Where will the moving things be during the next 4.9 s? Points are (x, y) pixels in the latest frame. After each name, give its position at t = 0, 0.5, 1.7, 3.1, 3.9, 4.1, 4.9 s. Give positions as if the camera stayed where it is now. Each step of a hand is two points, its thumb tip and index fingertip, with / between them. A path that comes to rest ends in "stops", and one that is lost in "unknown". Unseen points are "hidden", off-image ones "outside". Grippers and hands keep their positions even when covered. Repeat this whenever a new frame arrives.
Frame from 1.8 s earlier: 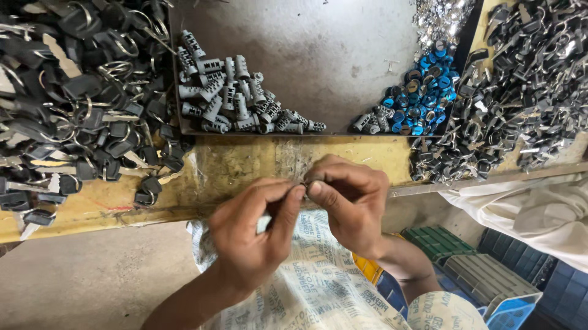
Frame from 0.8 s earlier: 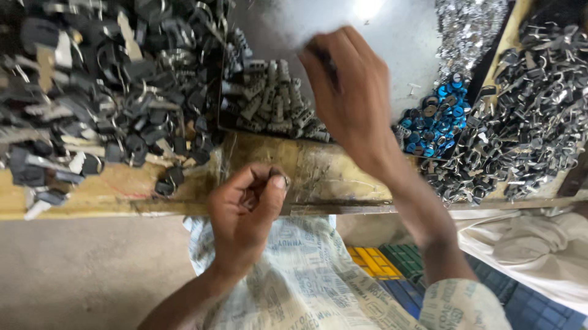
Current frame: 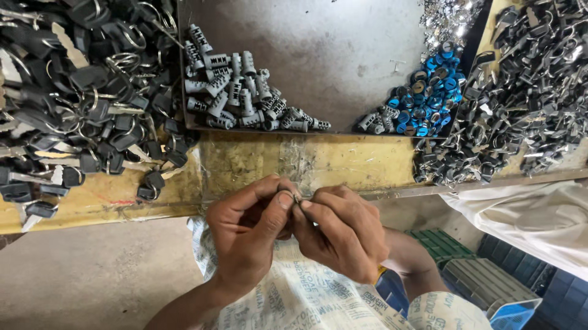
grey lock cylinder: hidden hidden (362, 86) (327, 200) (298, 199) (298, 198) (308, 191)
left hand: (283, 199)/(294, 191) (292, 196)/(298, 195) (289, 196)/(295, 197) (331, 195)/(322, 189) (295, 196)/(294, 186) (296, 195)/(294, 188) (304, 191)/(307, 184)
right hand: (296, 197)/(312, 200) (308, 194)/(312, 176) (356, 89)/(351, 82) (334, 196)/(329, 181) (389, 84)/(398, 81) (357, 80)/(358, 78) (325, 192)/(328, 188)

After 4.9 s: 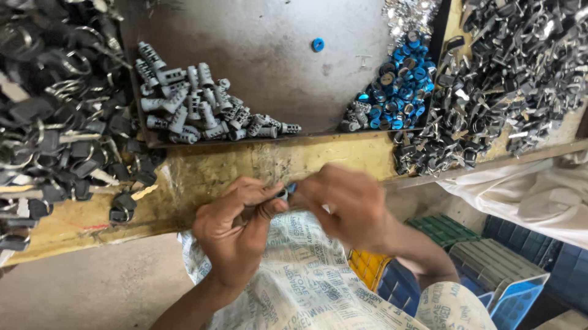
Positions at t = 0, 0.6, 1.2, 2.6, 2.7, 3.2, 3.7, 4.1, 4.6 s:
grey lock cylinder: (282, 195) (286, 245) (291, 213) hidden hidden hidden (265, 170) stops
blue lock cap: (291, 188) (291, 241) (295, 211) (265, 203) (265, 213) (281, 192) (279, 185) (277, 180) (274, 173)
pair of black-headed keys on a ring: hidden hidden hidden (290, 190) (287, 191) (289, 179) (290, 168) stops
left hand: (278, 196)/(280, 189) (287, 235)/(281, 219) (295, 213)/(295, 208) (270, 205)/(271, 192) (258, 212)/(259, 196) (282, 195)/(286, 184) (282, 184)/(273, 165) (283, 179)/(283, 166) (250, 179)/(259, 178)
right hand: (302, 194)/(304, 190) (294, 248)/(288, 228) (405, 143)/(396, 149) (291, 201)/(301, 207) (296, 200)/(303, 203) (293, 195)/(304, 197) (388, 17)/(389, 12) (327, 133)/(335, 118) (292, 77)/(290, 75)

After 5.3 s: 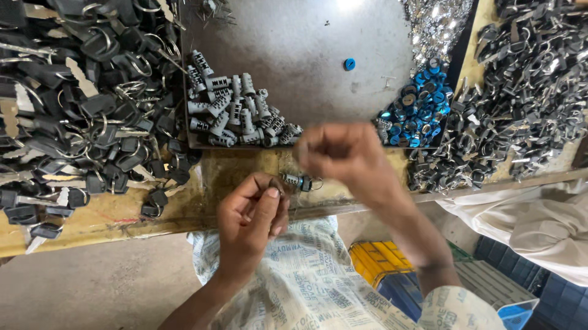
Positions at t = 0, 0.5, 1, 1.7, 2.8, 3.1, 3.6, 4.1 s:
small silver metal plate: hidden (296, 200) (273, 191) (280, 188) (295, 200) (304, 205) (302, 200) hidden
left hand: (276, 192)/(284, 199) (287, 198)/(291, 204) (268, 191)/(272, 195) (274, 192)/(280, 195) (284, 201)/(295, 198) (290, 206)/(299, 202) (308, 215)/(315, 218) (298, 203)/(303, 204)
right hand: (303, 161)/(300, 159) (307, 197)/(301, 196) (302, 136)/(292, 140) (292, 20)/outside (302, 207)/(313, 204) (306, 209)/(320, 208) (312, 214)/(312, 199) (367, 132)/(369, 120)

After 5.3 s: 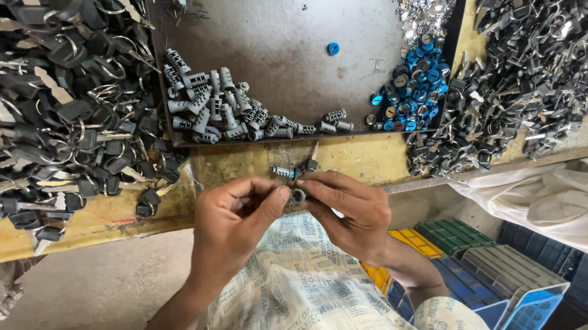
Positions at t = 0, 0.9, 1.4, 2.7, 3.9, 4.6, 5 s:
pair of black-headed keys on a ring: (309, 167) (309, 167) (309, 167) (309, 167) (301, 182) (310, 202) (302, 205)
blue lock cap: (333, 49) (333, 49) (333, 49) (311, 209) (281, 192) (286, 200) (288, 206)
grey lock cylinder: (298, 195) (297, 201) (280, 199) (302, 215) (274, 198) (276, 202) hidden
left hand: (284, 194)/(285, 199) (292, 203)/(289, 197) (276, 186)/(277, 186) (304, 216)/(296, 218) (279, 195)/(284, 186) (282, 200)/(287, 192) (278, 213)/(290, 203)
right hand: (302, 199)/(302, 179) (296, 209)/(301, 185) (346, 66)/(341, 49) (309, 219)/(311, 210) (309, 178)/(308, 169) (321, 215)/(321, 197) (313, 218)/(312, 204)

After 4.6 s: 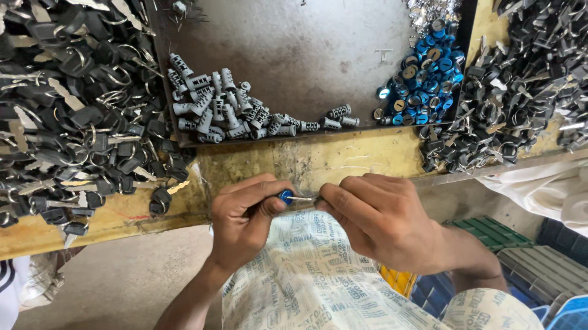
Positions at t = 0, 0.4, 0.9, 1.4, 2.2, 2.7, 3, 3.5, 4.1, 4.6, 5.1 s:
blue lock cap: (287, 197) (292, 204) (297, 203) hidden hidden hidden hidden hidden hidden hidden hidden
left hand: (287, 197)/(293, 189) (286, 210)/(297, 200) (285, 198)/(294, 184) (249, 171)/(264, 161) (293, 187)/(313, 197) (305, 169)/(314, 175) (315, 199)/(317, 200) (267, 172)/(267, 166) (264, 177)/(266, 173) (271, 177)/(277, 183) (267, 175)/(272, 173)
right hand: (326, 213)/(324, 194) (318, 215)/(317, 201) (307, 196)/(303, 196) outside (394, 38)/(392, 31) (352, 78)/(352, 76) (331, 202)/(321, 187) (312, 15)/(308, 6) outside (347, 4)/outside (334, 9)/outside

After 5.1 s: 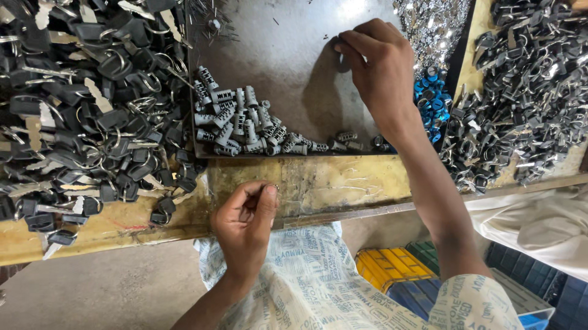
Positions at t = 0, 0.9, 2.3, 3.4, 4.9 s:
grey lock cylinder: (346, 136) (346, 136) (346, 136) (346, 136) (320, 212)
small silver metal plate: (276, 187) (300, 205) (278, 196) (289, 211) (313, 208)
left hand: (271, 191)/(276, 189) (292, 204)/(296, 205) (274, 200)/(280, 205) (276, 214)/(283, 204) (301, 211)/(311, 219)
right hand: (345, 46)/(342, 37) (309, 206)/(306, 201) (291, 25)/(282, 22) (293, 209)/(302, 208) (320, 216)/(324, 198)

